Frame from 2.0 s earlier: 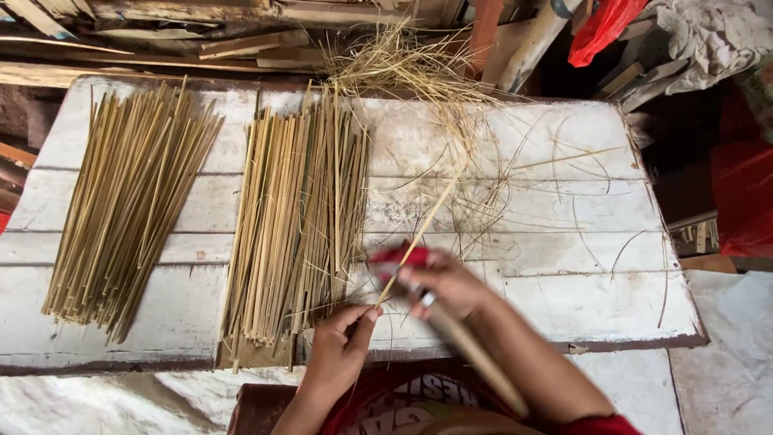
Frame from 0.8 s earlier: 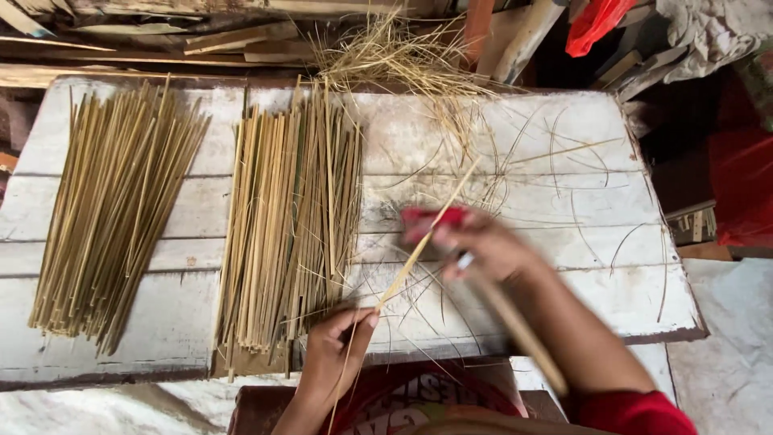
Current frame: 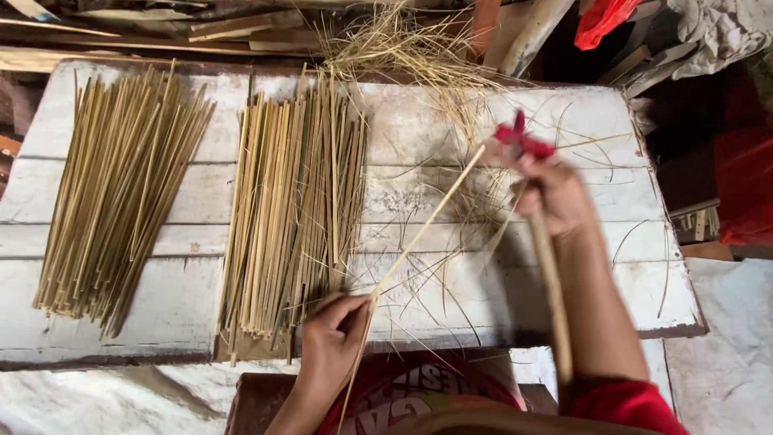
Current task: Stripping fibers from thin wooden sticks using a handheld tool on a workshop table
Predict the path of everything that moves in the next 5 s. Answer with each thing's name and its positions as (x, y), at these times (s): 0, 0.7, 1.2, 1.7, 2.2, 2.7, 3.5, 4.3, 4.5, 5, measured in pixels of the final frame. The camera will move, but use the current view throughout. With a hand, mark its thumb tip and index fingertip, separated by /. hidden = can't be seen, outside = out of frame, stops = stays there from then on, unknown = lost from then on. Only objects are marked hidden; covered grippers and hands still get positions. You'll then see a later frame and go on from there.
long wooden-handled knife: (546, 260) (453, 326) (446, 331) (460, 331) (479, 309) (454, 332) (509, 321) (503, 315) (475, 341) (479, 328)
thin bamboo stick: (422, 230) (422, 227) (420, 231) (357, 316) (359, 311) (347, 328) (312, 214) (409, 263) (411, 260) (400, 268)
left hand: (367, 311)/(370, 299) (374, 293)/(373, 281) (374, 292)/(369, 275) (381, 290)/(387, 277) (374, 301)/(382, 290) (379, 295)/(383, 282) (304, 219)/(320, 214) (378, 305)/(376, 277) (381, 290)/(383, 284) (378, 303)/(381, 296)
right hand: (518, 158)/(496, 138) (400, 277)/(382, 256) (392, 278)/(375, 256) (413, 276)/(393, 249) (436, 228)/(419, 217) (409, 285)/(389, 259) (504, 224)/(463, 219) (470, 239)/(454, 228) (425, 268)/(412, 252) (426, 259)/(434, 243)

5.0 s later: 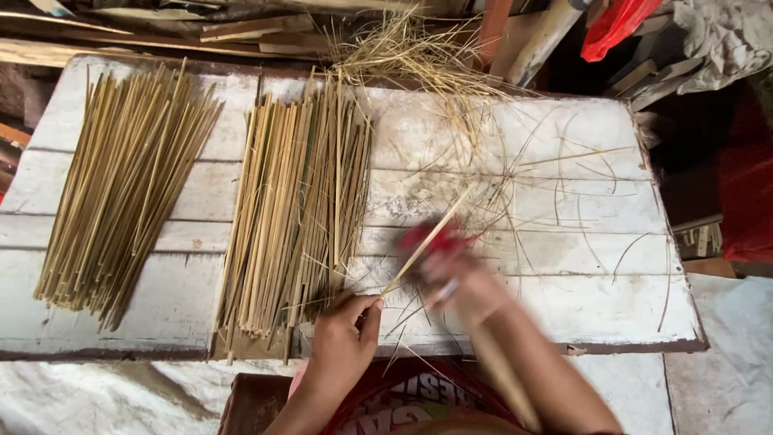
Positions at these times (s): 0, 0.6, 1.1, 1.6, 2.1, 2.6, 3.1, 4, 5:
long wooden-handled knife: (478, 336) (451, 349) (451, 346) (467, 332) (482, 315) (467, 336) (467, 339) (459, 344) (489, 304)
thin bamboo stick: (401, 273) (404, 278) (402, 280) (400, 282) (399, 286) (398, 282) (399, 287) (399, 285) (393, 290)
left hand: (378, 308)/(381, 301) (375, 313)/(386, 309) (376, 318)/(383, 307) (377, 317)/(382, 310) (372, 322)/(381, 317) (375, 318)/(383, 311) (379, 321)/(388, 322) (379, 322)/(390, 306) (370, 326)/(382, 306)
right hand: (427, 265)/(436, 249) (405, 302)/(396, 304) (403, 301)/(387, 266) (409, 269)/(393, 248) (415, 242)/(402, 229) (411, 274)/(394, 264) (409, 276)/(387, 252) (404, 284)/(383, 257) (436, 237)/(420, 227)

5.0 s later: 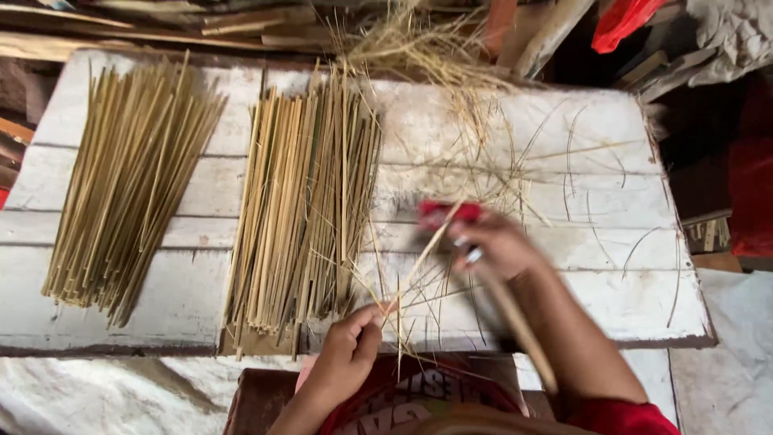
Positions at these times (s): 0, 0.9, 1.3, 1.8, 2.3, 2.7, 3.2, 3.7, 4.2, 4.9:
long wooden-handled knife: (502, 300) (492, 327) (469, 340) (490, 328) (509, 313) (539, 300) (454, 336) (476, 328) (505, 306) (376, 259)
thin bamboo stick: (403, 285) (410, 289) (373, 328) (356, 327) (348, 330) (444, 259) (437, 238) (430, 245) (409, 271) (186, 201)
left hand: (381, 322)/(392, 302) (380, 323)/(403, 317) (387, 313)/(394, 307) (389, 301)/(392, 297) (392, 299)/(390, 305) (361, 333)/(371, 323) (370, 307)/(374, 295) (365, 311)/(364, 306) (337, 336)/(340, 331) (160, 269)/(157, 269)
right hand: (447, 232)/(431, 222) (443, 271)/(418, 240) (419, 288)/(390, 255) (452, 262)/(448, 258) (479, 231)/(463, 204) (513, 214)/(502, 202) (401, 293)/(384, 280) (428, 265)/(428, 245) (466, 237)/(456, 228) (279, 183)/(269, 176)

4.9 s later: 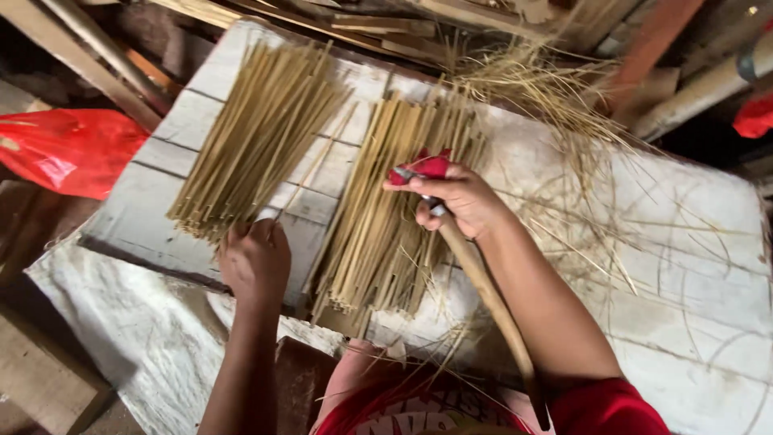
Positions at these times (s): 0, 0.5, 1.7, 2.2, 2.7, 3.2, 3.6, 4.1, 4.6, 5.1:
long wooden-handled knife: (481, 280) (529, 315) (607, 377) (668, 346) (623, 360) (597, 376) (615, 377) (544, 397) (541, 396) (617, 377)
thin bamboo stick: hidden hidden (550, 285) (548, 284) (541, 279) (549, 275) (542, 280) (543, 281) (541, 269) (538, 276)
left hand: (271, 227)/(269, 226) (290, 217)/(283, 213) (470, 345)/(459, 307) (467, 337)/(470, 327) (459, 333)/(464, 326) (470, 327)/(473, 316) (464, 334)/(463, 326) (476, 333)/(481, 325) (476, 329)/(483, 328) (469, 333)/(474, 329)
right hand: (411, 184)/(402, 174) (500, 217)/(486, 214) (586, 283)/(569, 269) (665, 243)/(624, 212) (582, 261)/(561, 241) (553, 291)/(534, 291) (602, 281)/(579, 252) (503, 333)/(484, 310) (496, 331)/(484, 326) (575, 336)/(578, 252)

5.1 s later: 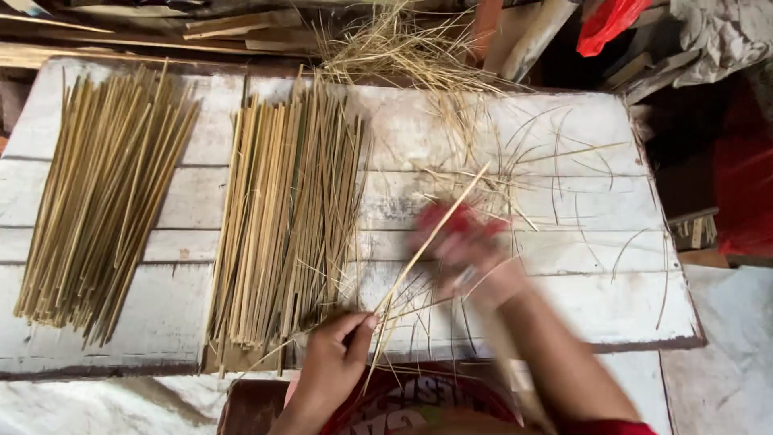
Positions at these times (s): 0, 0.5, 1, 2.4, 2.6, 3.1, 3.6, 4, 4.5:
long wooden-handled knife: (495, 326) (521, 301) (535, 259) (458, 323) (529, 274) (523, 283) (525, 293) (472, 327) (467, 337)
thin bamboo stick: (425, 244) (424, 238) (410, 238) (406, 241) (409, 250) (413, 256) (410, 263) (410, 253) (354, 328)
left hand: (372, 324)/(381, 317) (369, 317)/(373, 304) (356, 329)/(361, 324) (355, 316)/(352, 303) (345, 328)/(343, 320) (350, 328)/(345, 317) (344, 328)/(336, 321) (346, 314)/(344, 308) (372, 307)/(376, 294)
right hand: (455, 298)/(434, 216) (492, 208)/(488, 211) (499, 157)/(487, 154) (395, 263)/(377, 236) (495, 179)/(478, 145) (482, 196)/(462, 171) (486, 205)/(466, 187) (421, 265)/(399, 233) (414, 271)/(398, 243)

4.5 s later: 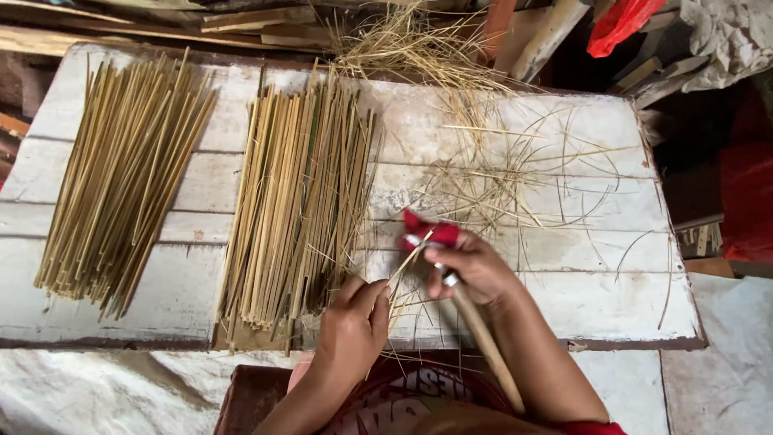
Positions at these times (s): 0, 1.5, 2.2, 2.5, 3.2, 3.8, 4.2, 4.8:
long wooden-handled knife: (476, 324) (508, 313) (518, 326) (501, 324) (483, 324) (546, 280) (522, 294) (491, 321)
thin bamboo stick: (366, 312) (399, 286) (306, 243) (374, 274) (396, 278) (411, 279) (407, 289) (396, 277)
left hand: (384, 292)/(387, 280) (394, 286)/(407, 291) (311, 246)/(322, 242) (345, 300)/(358, 287) (382, 300)/(379, 289) (384, 317)/(389, 311) (383, 320)/(390, 320) (374, 318)/(380, 300)
right hand: (426, 258)/(410, 232) (483, 232)/(462, 206) (520, 225)/(472, 231) (474, 244)/(459, 235) (438, 244)/(418, 239) (518, 188)/(499, 154) (479, 215)/(462, 194) (448, 250)/(437, 247)

